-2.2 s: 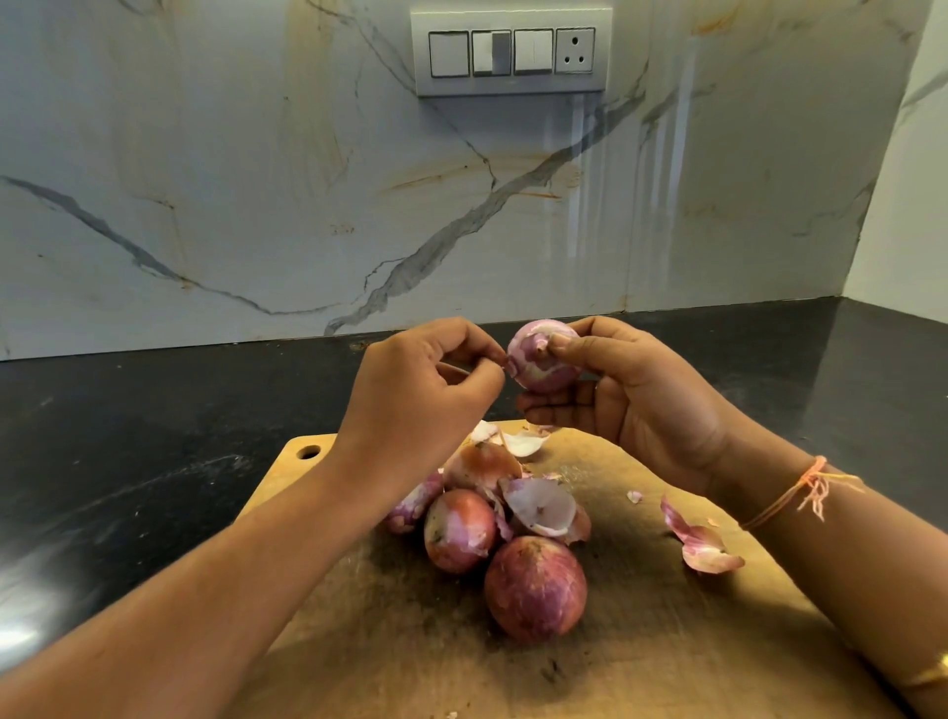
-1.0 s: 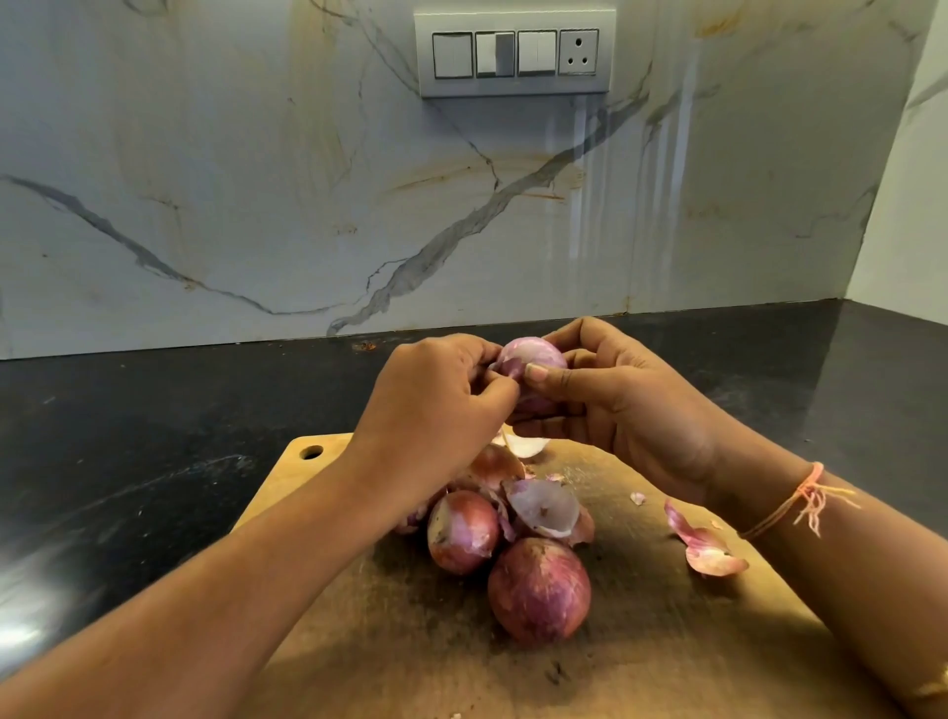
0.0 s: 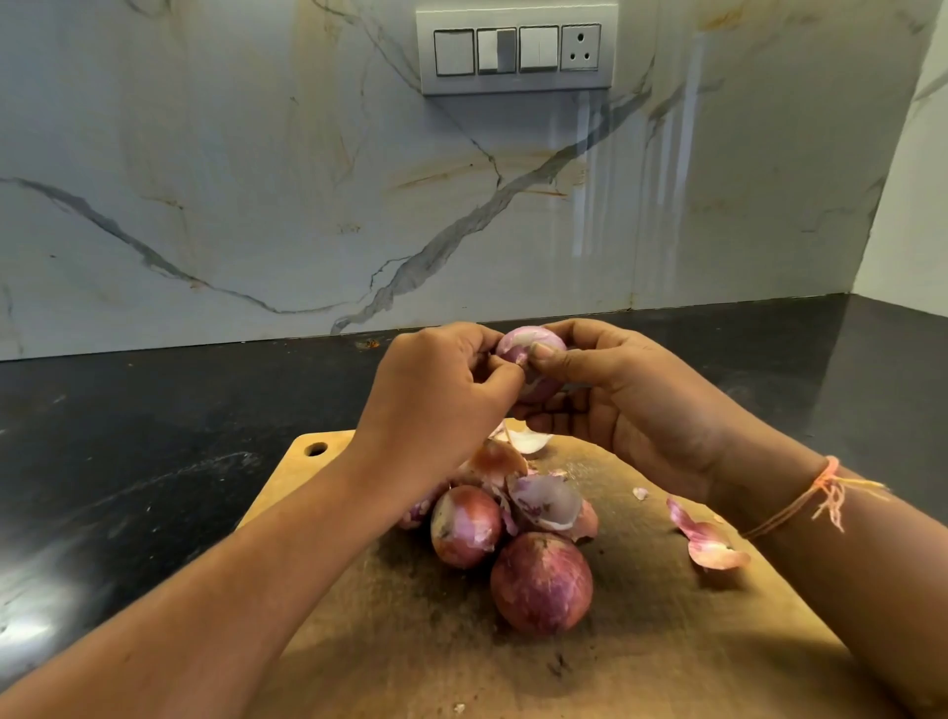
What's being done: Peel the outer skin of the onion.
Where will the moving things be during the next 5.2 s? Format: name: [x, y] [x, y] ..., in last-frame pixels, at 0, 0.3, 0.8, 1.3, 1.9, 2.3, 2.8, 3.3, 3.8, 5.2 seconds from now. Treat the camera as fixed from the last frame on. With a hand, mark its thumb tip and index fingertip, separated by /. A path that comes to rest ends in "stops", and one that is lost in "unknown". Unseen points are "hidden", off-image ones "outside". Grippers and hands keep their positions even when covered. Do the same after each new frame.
small pink onion: [532, 362] [530, 367] [531, 369] [570, 351] [539, 371] [537, 371] [556, 367] [551, 380] [568, 358] [548, 373]
left hand: [510, 356]/[521, 351] [505, 361]/[520, 359] [483, 353]/[511, 353] [511, 342]/[522, 360] [514, 370]/[527, 363] [494, 354]/[519, 350] [545, 372]/[557, 359] [525, 369]/[526, 384] [503, 369]/[526, 387] [524, 373]/[534, 381]
right hand: [524, 357]/[505, 349] [523, 363]/[499, 354] [534, 357]/[500, 349] [574, 329]/[534, 351] [537, 349]/[522, 361] [538, 345]/[511, 362] [557, 332]/[508, 364] [549, 353]/[529, 369] [583, 335]/[534, 352] [546, 359]/[524, 361]

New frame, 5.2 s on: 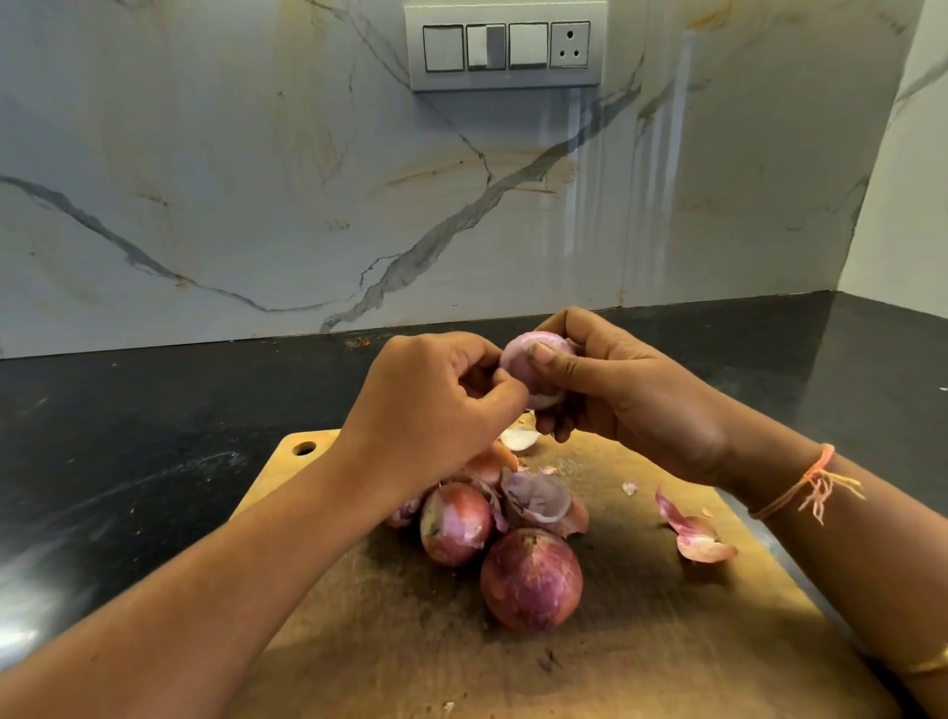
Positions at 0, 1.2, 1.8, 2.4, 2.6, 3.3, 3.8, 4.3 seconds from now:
small pink onion: [536, 369] [551, 346] [530, 362] stops
left hand: [513, 370]/[523, 378] [487, 355]/[514, 376] [512, 368]/[521, 368] [500, 365]/[515, 364] [471, 353]/[509, 352] [519, 370]/[522, 362] [501, 366]/[506, 356] [491, 367]/[508, 354]
right hand: [534, 355]/[513, 358] [564, 320]/[514, 337] [541, 360]/[515, 350] [524, 372]/[505, 349] [528, 358]/[508, 349] [545, 359]/[507, 351] [539, 354]/[504, 357] [541, 353]/[504, 361]

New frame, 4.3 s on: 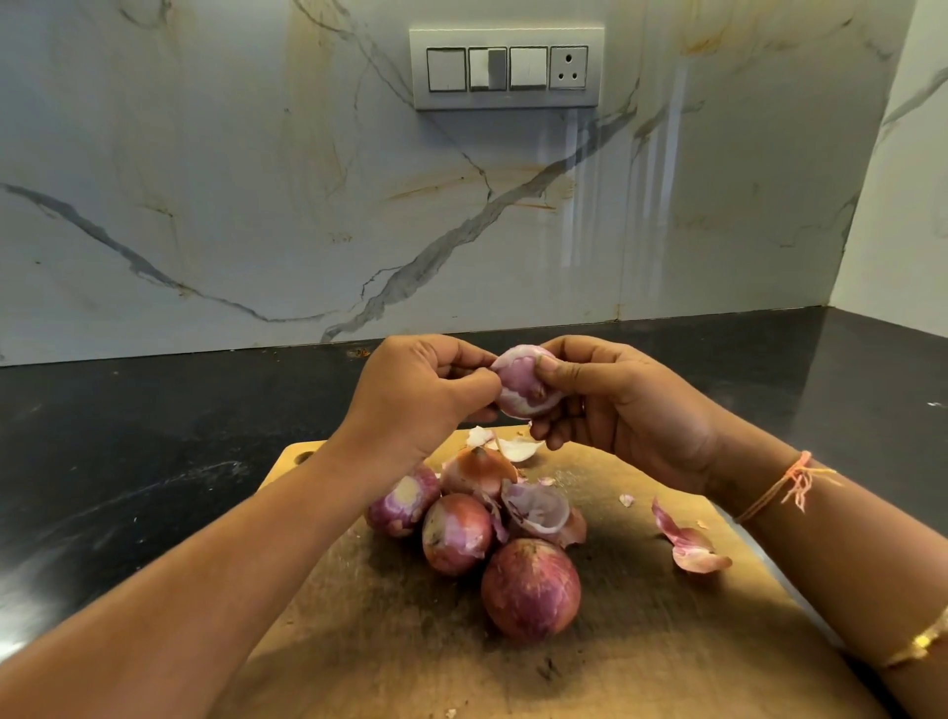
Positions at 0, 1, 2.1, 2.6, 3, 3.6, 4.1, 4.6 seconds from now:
small pink onion: [527, 381] [538, 386] [543, 386] [534, 387] [526, 390] [534, 383] [530, 373] [547, 372]
left hand: [493, 380]/[509, 367] [500, 374]/[520, 365] [527, 361]/[512, 405] [527, 378]/[513, 411] [506, 393]/[496, 431] [488, 365]/[498, 393] [471, 343]/[475, 377] [431, 368]/[448, 406]
right hand: [541, 367]/[505, 374] [533, 346]/[520, 366] [529, 387]/[502, 373] [504, 400]/[496, 374] [507, 411]/[490, 376] [534, 391]/[504, 365] [531, 411]/[507, 348] [533, 366]/[516, 359]

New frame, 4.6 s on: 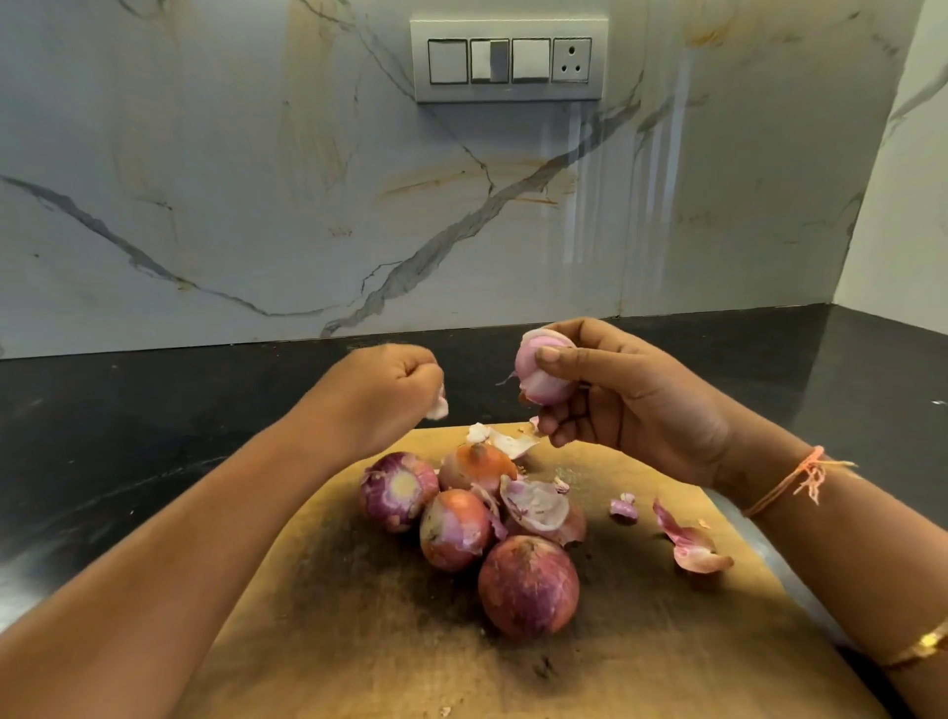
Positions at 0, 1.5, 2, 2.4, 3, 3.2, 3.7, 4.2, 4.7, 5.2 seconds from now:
small pink onion: [547, 366] [512, 391] [530, 376] [529, 386] [520, 399] [519, 400] [513, 388] [518, 384] [518, 388] [527, 388]
left hand: [430, 363]/[447, 401] [459, 352]/[492, 359] [418, 402]/[432, 422] [455, 373]/[449, 394] [496, 397]/[513, 386] [495, 388]/[507, 393] [462, 361]/[487, 372] [499, 349]/[499, 368] [447, 365]/[463, 362] [452, 405]/[439, 429]
right hand: [532, 360]/[515, 353] [512, 419]/[498, 369] [539, 406]/[507, 354] [520, 405]/[495, 357] [494, 431]/[503, 374] [493, 432]/[503, 381] [514, 422]/[504, 363] [503, 419]/[509, 361] [516, 428]/[507, 362] [526, 413]/[495, 366]

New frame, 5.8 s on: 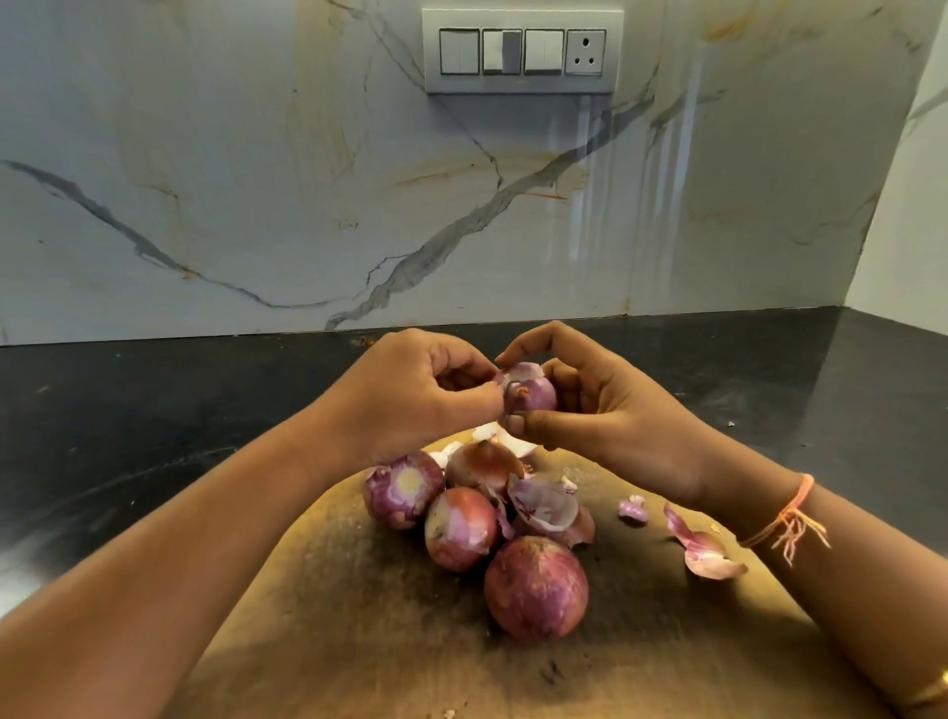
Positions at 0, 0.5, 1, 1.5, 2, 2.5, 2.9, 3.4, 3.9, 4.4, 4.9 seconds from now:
small pink onion: [526, 394] [521, 402] [522, 395] [523, 393] [518, 383] [539, 359] [538, 375] [531, 390] stops
left hand: [514, 393]/[515, 394] [482, 382]/[481, 413] [507, 379]/[519, 393] [488, 380]/[507, 384] [476, 366]/[498, 370] [445, 371]/[448, 385] [462, 425]/[460, 438] [518, 377]/[523, 372] [515, 393]/[516, 388] [497, 375]/[483, 406] [482, 350]/[501, 382]
right hand: [500, 427]/[495, 369] [500, 430]/[496, 381] [511, 421]/[499, 368] [515, 420]/[504, 366] [520, 408]/[505, 349] [542, 384]/[529, 329] [529, 384]/[514, 348] [514, 406]/[512, 356] [505, 410]/[500, 371] [517, 403]/[499, 373] [524, 394]/[500, 360]

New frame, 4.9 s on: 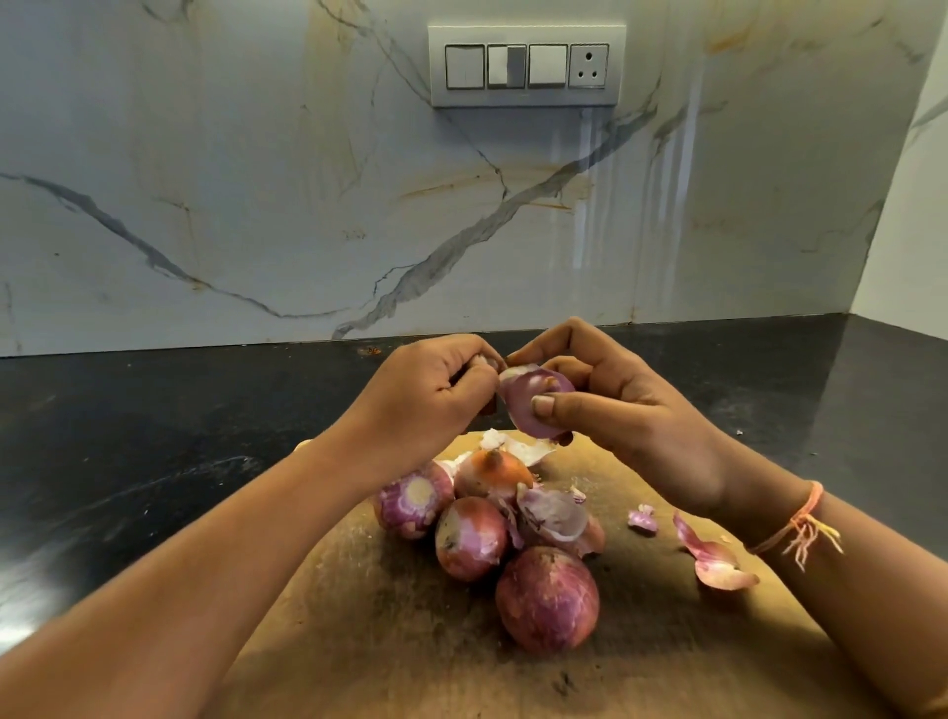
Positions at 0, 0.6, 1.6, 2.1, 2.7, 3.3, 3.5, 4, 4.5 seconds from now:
small pink onion: [539, 402] [547, 411] [535, 399] [598, 354] [569, 385] [695, 428] [695, 426] [704, 428] [704, 428]
left hand: [491, 361]/[510, 392] [538, 377]/[522, 411] [489, 372]/[446, 421] [443, 330]/[421, 373] [462, 433]/[459, 422] [442, 369]/[428, 383] [435, 375]/[421, 385] [428, 377]/[420, 386] [405, 412]/[430, 401]
right hand: [533, 404]/[510, 371] [536, 421]/[518, 382] [550, 401]/[505, 376] [608, 339]/[569, 329] [561, 383]/[540, 368] [691, 437]/[679, 427] [673, 431]/[675, 420] [690, 404]/[668, 386] [538, 431]/[509, 406]

